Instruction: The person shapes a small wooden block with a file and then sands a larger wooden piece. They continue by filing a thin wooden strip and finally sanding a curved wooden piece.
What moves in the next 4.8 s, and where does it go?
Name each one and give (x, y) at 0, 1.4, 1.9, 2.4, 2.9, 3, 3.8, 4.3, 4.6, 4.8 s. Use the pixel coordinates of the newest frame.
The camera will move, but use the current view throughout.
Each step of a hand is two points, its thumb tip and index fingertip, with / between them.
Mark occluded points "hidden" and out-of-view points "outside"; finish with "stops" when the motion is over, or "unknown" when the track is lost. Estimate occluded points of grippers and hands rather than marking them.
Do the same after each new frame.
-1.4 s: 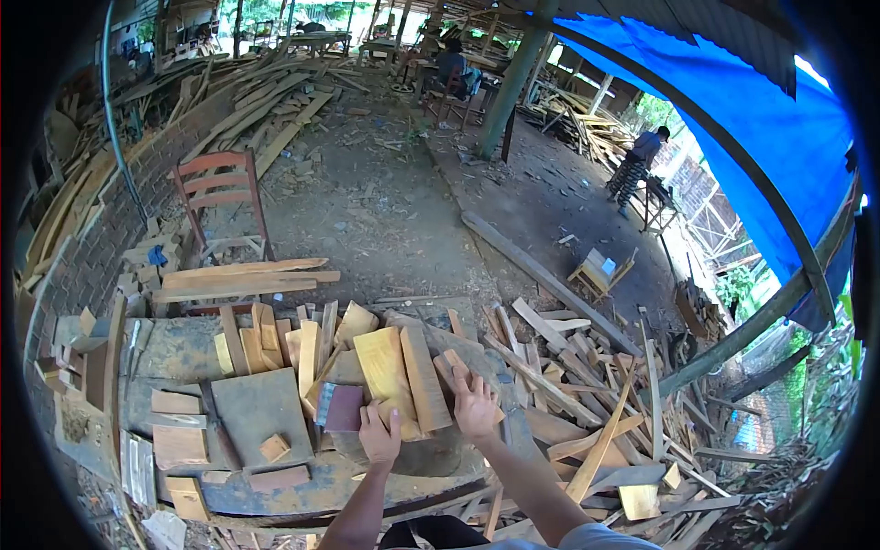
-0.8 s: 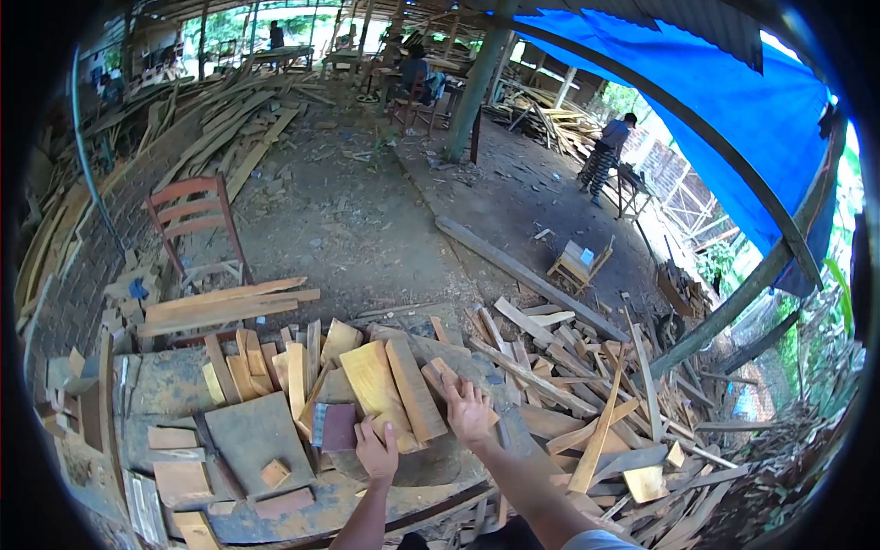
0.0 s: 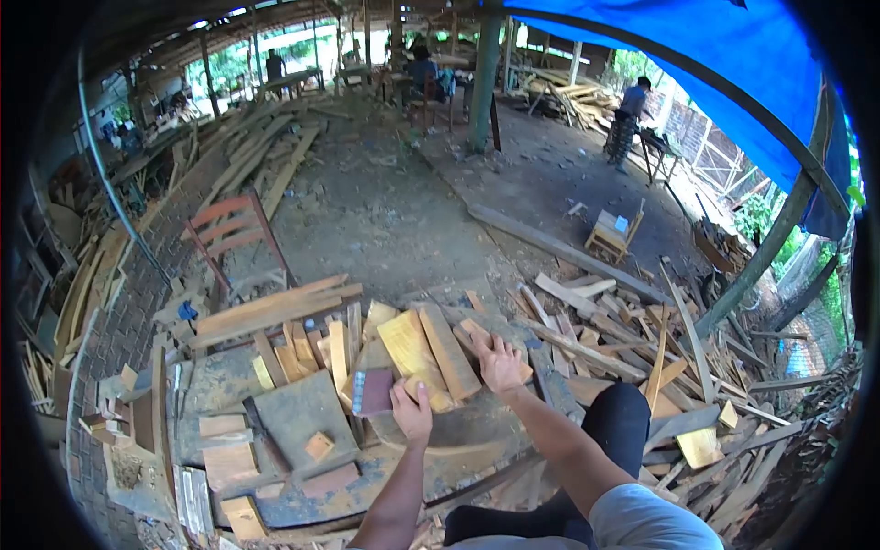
small wooden block: (415, 388) (411, 385) (416, 392) (451, 391) (430, 396) (443, 404) (430, 393) (425, 407) (435, 386) (430, 389)
metal hand file: hidden (455, 344) (482, 369) (442, 360) (411, 365) (423, 352) (410, 349) (404, 354) (413, 329) (412, 334)
left hand: (420, 385)/(404, 380) (418, 385)/(404, 381) (400, 387)/(404, 384) (433, 378)/(461, 374) (406, 388)/(423, 384) (420, 390)/(436, 392) (411, 370)/(439, 374) (406, 381)/(427, 389) (419, 368)/(438, 375) (410, 368)/(428, 373)
right hand: (487, 357)/(477, 336) (479, 390)/(476, 362) (500, 398)/(497, 376) (479, 402)/(471, 377) (461, 414)/(445, 391) (463, 401)/(451, 379) (459, 400)/(446, 378) (451, 403)/(436, 380) (455, 383)/(443, 359) (454, 386)/(441, 364)

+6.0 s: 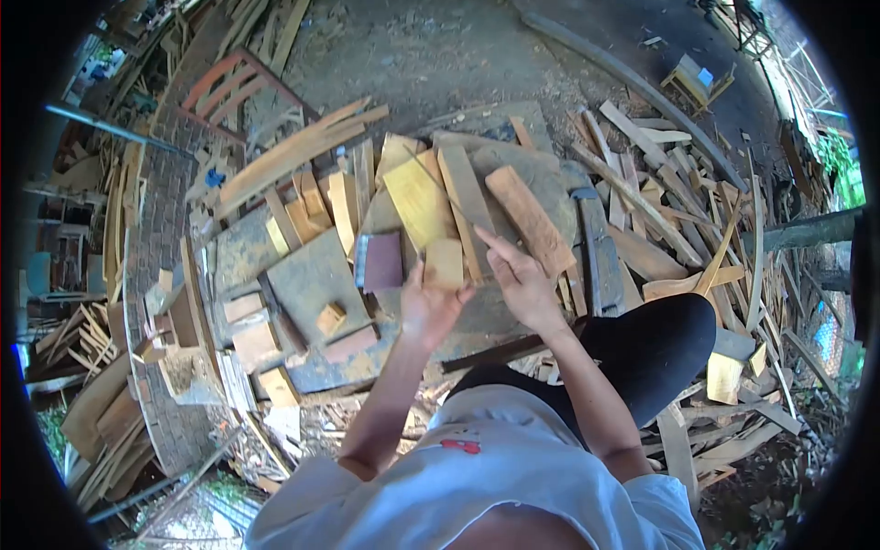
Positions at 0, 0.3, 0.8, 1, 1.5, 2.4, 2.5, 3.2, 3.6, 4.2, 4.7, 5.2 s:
small wooden block: (443, 264) (445, 268) (444, 280) (435, 276) (432, 274) (444, 274) (443, 275) (433, 270) (454, 273) (453, 271) (453, 278) (454, 288)
metal hand file: (447, 192) (467, 210) (430, 213) (426, 221) (413, 234) (426, 217) (423, 220) (417, 223) (432, 205) (427, 202) (412, 213) (450, 190)
left hand: (415, 254)/(447, 244) (418, 251)/(451, 243) (418, 265)/(445, 266) (407, 268)/(433, 265) (409, 259)/(435, 255) (438, 266)/(455, 257) (440, 266)/(455, 257) (436, 266)/(441, 254) (450, 278)/(444, 256) (452, 269)/(443, 251) (448, 270)/(443, 257) (398, 244)/(467, 251)
right hand: (491, 256)/(481, 230) (496, 269)/(486, 238) (479, 295)/(465, 255) (474, 298)/(462, 254) (478, 306)/(460, 265) (486, 305)/(472, 268) (485, 304)/(471, 266) (482, 306)/(466, 270) (488, 299)/(473, 259) (492, 296)/(473, 256) (486, 301)/(467, 260) (472, 285)/(486, 224)

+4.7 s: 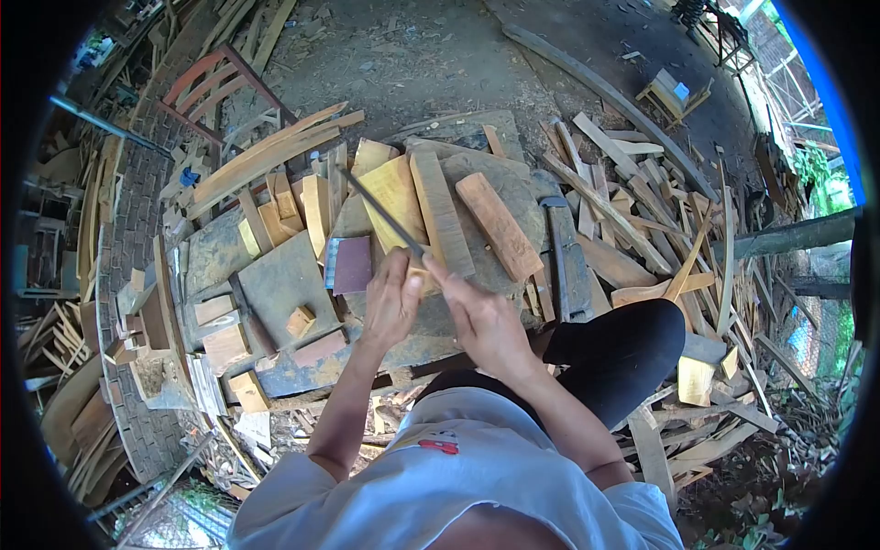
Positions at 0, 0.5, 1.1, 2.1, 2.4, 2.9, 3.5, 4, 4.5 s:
small wooden block: (422, 279) (423, 289) (412, 267) (402, 268) (413, 278) (429, 265) (433, 262) (427, 265) (410, 268)
metal hand file: (384, 214) (422, 193) (424, 230) (365, 211) (384, 200) (441, 202) (445, 198) (398, 181) (379, 206)
left hand: (417, 271)/(413, 259) (369, 244)/(436, 254) (389, 250)/(398, 246) (385, 253)/(391, 254) (389, 259)/(396, 257) (404, 254)/(407, 227) (401, 246)/(441, 235) (382, 246)/(424, 247) (373, 241)/(412, 245)
right hand: (455, 301)/(435, 261) (441, 285)/(456, 227) (445, 293)/(452, 248) (430, 293)/(409, 258) (435, 272)/(424, 238) (440, 261)/(445, 233) (461, 249)/(459, 227) (452, 280)/(441, 235) (448, 297)/(431, 256)

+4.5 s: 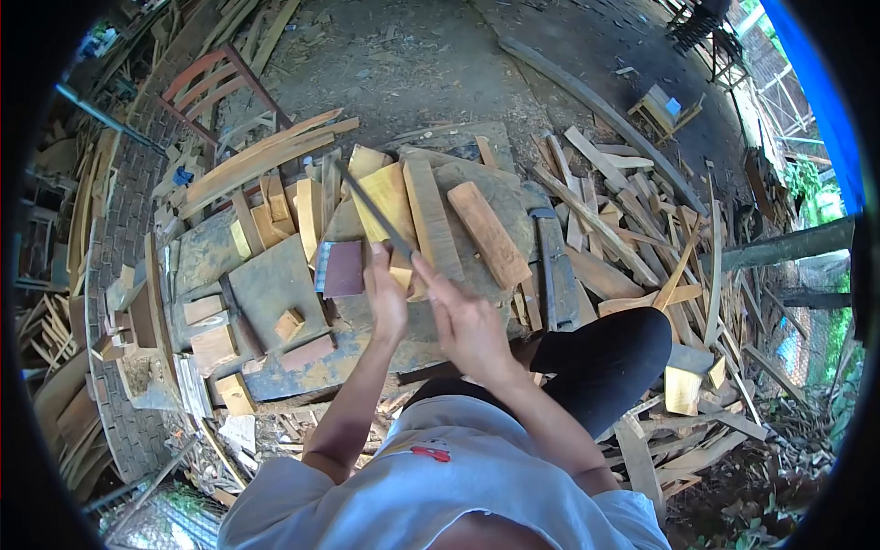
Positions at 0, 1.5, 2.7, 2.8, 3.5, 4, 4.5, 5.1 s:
small wooden block: (401, 272) (387, 261) (372, 266) (371, 270) (398, 269) (406, 280) (391, 277) (369, 276)
metal hand file: (374, 209) (414, 210) (350, 226) (348, 229) (373, 204) (385, 218) (376, 233) (399, 226)
left hand: (366, 244)/(404, 250) (346, 244)/(376, 238) (335, 253)/(364, 248) (332, 254)/(364, 250) (368, 257)/(407, 261) (368, 272)/(400, 268) (372, 274)/(392, 266) (344, 274)/(365, 261)
right hand: (439, 300)/(423, 259) (429, 289)/(434, 248) (417, 316)/(398, 270) (417, 319)/(396, 277) (426, 286)/(415, 250) (430, 294)/(420, 257) (421, 295)/(412, 262) (433, 278)/(421, 259)

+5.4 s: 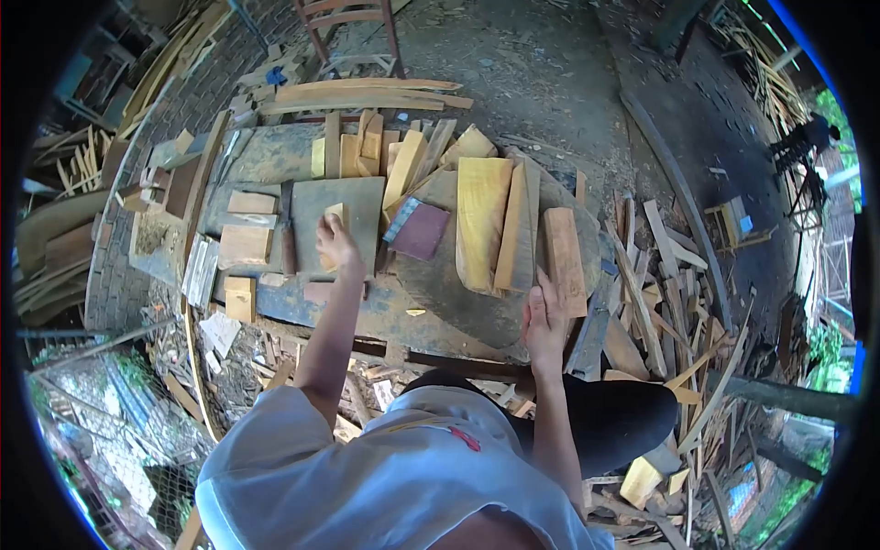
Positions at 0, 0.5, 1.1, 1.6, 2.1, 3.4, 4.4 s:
metal hand file: (531, 227) (473, 255) (537, 301) (543, 340) (543, 340) hidden (544, 293)
purple sandpaper: (417, 228) (417, 228) (417, 228) (417, 228) (417, 224) (478, 281) (482, 250)
curved light wooden strip: (404, 168) (409, 151) (407, 165) (407, 165) (407, 165) (392, 190) (461, 190)
wide yellow board: (481, 223) (481, 223) (490, 229) (490, 242) (493, 221) stops
left hand: (326, 217)/(325, 215) (409, 164)/(391, 140) (482, 196)/(465, 157) (470, 220)/(465, 178) (407, 243)/(412, 219) (356, 195)/(357, 188) (395, 220)/(405, 212)
right hand: (536, 288)/(532, 272) (497, 320)/(500, 295) (530, 334)/(546, 314) (508, 279)/(538, 252) (505, 278)/(534, 246) (483, 274)/(490, 262) (539, 337)/(545, 312)

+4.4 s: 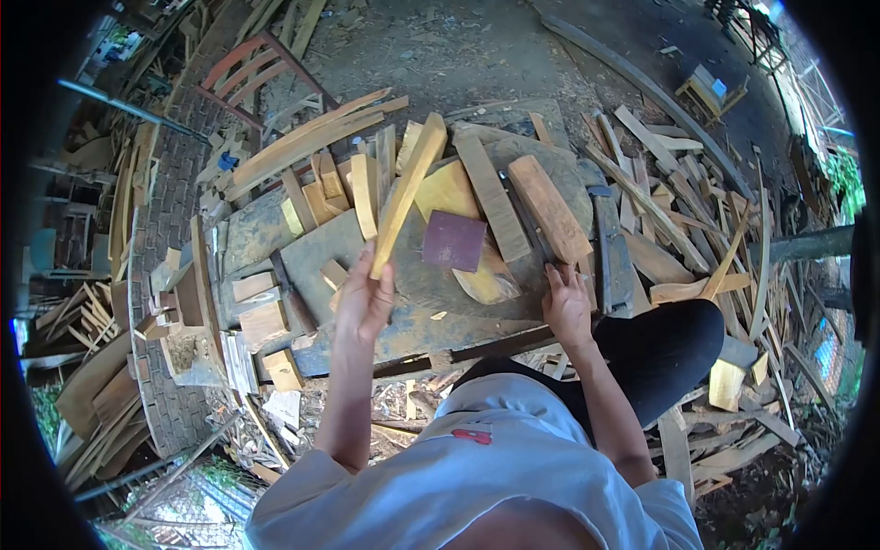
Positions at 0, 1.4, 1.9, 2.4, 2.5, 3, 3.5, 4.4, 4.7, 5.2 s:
metal hand file: (540, 247) (456, 214) (414, 240) (456, 215) (482, 188) (449, 210) (454, 195) (494, 183) (473, 207) (463, 228)
curved light wooden strip: (408, 192) (470, 253) (472, 252) (473, 257) (470, 259) (470, 252) (471, 247) (486, 265) stops
left hand: (362, 249)/(369, 237) (438, 270)/(457, 253) (437, 271)/(452, 258) (444, 270)/(457, 255) (442, 269)/(458, 252) (437, 268)/(454, 251) (441, 266)/(461, 252) (457, 278)/(479, 279) (452, 270)/(474, 273) (449, 267)/(475, 271)
right hand: (554, 293)/(550, 266) (500, 290)/(488, 246) (490, 325)/(462, 280) (506, 283)/(491, 239) (511, 267)/(501, 222) (503, 288)/(487, 246) (503, 268)/(488, 226) (529, 245)/(522, 215) (518, 284)/(508, 246) (514, 305)/(505, 262)

